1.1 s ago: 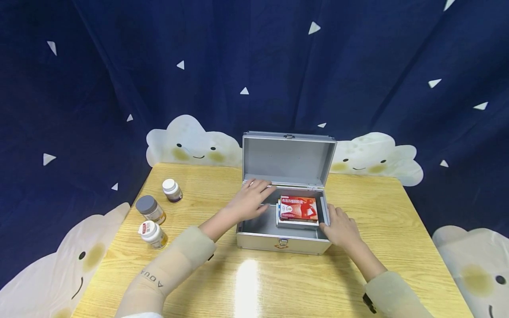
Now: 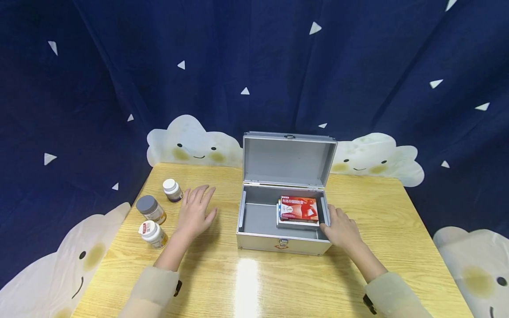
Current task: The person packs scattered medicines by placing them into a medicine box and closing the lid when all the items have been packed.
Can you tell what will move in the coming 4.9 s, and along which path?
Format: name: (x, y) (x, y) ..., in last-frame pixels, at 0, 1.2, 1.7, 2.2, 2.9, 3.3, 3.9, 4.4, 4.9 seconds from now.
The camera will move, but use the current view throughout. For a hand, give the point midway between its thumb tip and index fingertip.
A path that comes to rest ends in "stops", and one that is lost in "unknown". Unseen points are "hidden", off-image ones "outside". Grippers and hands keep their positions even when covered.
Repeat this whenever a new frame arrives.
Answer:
white pill bottle with red-labeled cap: (153, 233) (153, 233) (152, 233) (154, 233) (161, 232) (172, 223) (192, 204) (213, 189) (234, 181)
left hand: (217, 198) (159, 219) (153, 224) (153, 224) (158, 223) (171, 213) (195, 195) (216, 180) (241, 172)

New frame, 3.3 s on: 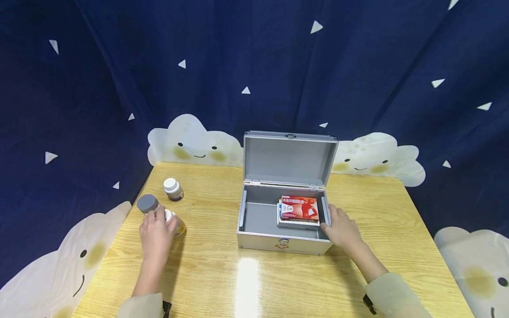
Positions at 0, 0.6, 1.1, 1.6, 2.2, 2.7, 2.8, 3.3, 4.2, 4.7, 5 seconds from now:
white pill bottle with red-labeled cap: (173, 223) (193, 204) (213, 189) (235, 180) (259, 187) (268, 192) (269, 195) (272, 202) stops
left hand: (171, 213) (195, 194) (217, 179) (242, 171) (267, 178) (277, 188) (278, 190) (281, 198) stops

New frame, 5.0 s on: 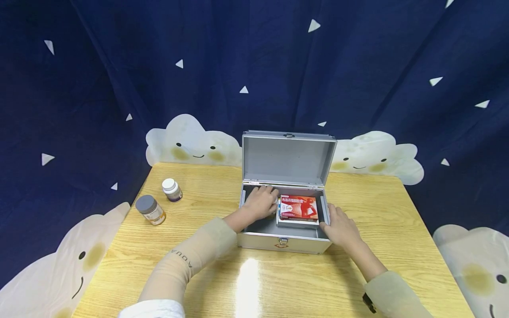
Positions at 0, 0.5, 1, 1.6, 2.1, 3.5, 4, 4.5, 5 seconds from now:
left hand: (278, 199) (277, 195) (261, 188) (235, 184) (203, 184) (153, 198) (153, 198) (153, 198) (158, 199)

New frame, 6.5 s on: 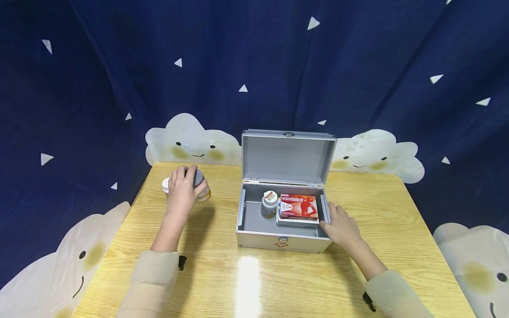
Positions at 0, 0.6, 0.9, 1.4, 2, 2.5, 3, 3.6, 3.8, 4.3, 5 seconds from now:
pill bottle with gray cap: (197, 185) (222, 183) (234, 184) (250, 191) (258, 205) (257, 213) (257, 215) stops
left hand: (204, 173) (230, 172) (242, 174) (260, 182) (269, 197) (271, 205) (269, 209) (268, 212) stops

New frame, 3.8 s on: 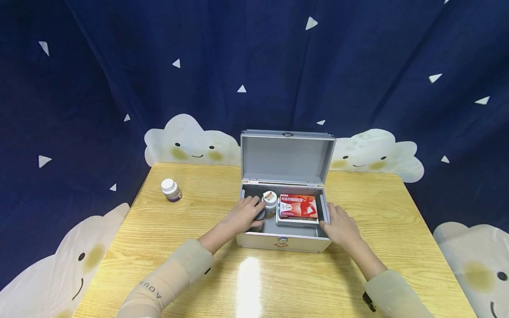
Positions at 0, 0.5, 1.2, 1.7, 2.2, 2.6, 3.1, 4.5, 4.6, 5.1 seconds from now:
left hand: (267, 213) (266, 215) (266, 215) (266, 203) (244, 187) (217, 176) (188, 177) (178, 183) stops

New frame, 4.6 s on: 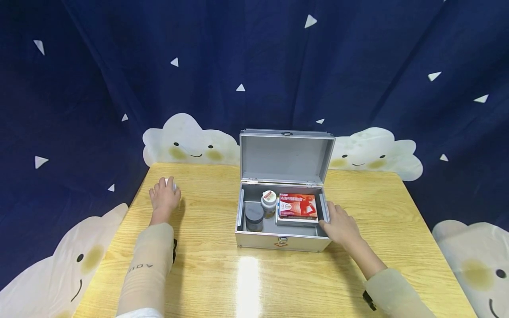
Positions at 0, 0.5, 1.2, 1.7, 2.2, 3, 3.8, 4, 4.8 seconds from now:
small white-capped bottle with purple label: (170, 188) (171, 189) (172, 191) (175, 194) (187, 189) (204, 182) (231, 183) (242, 186) (269, 200)
left hand: (177, 183) (176, 183) (175, 184) (179, 186) (192, 181) (210, 173) (238, 172) (248, 175) (279, 193)

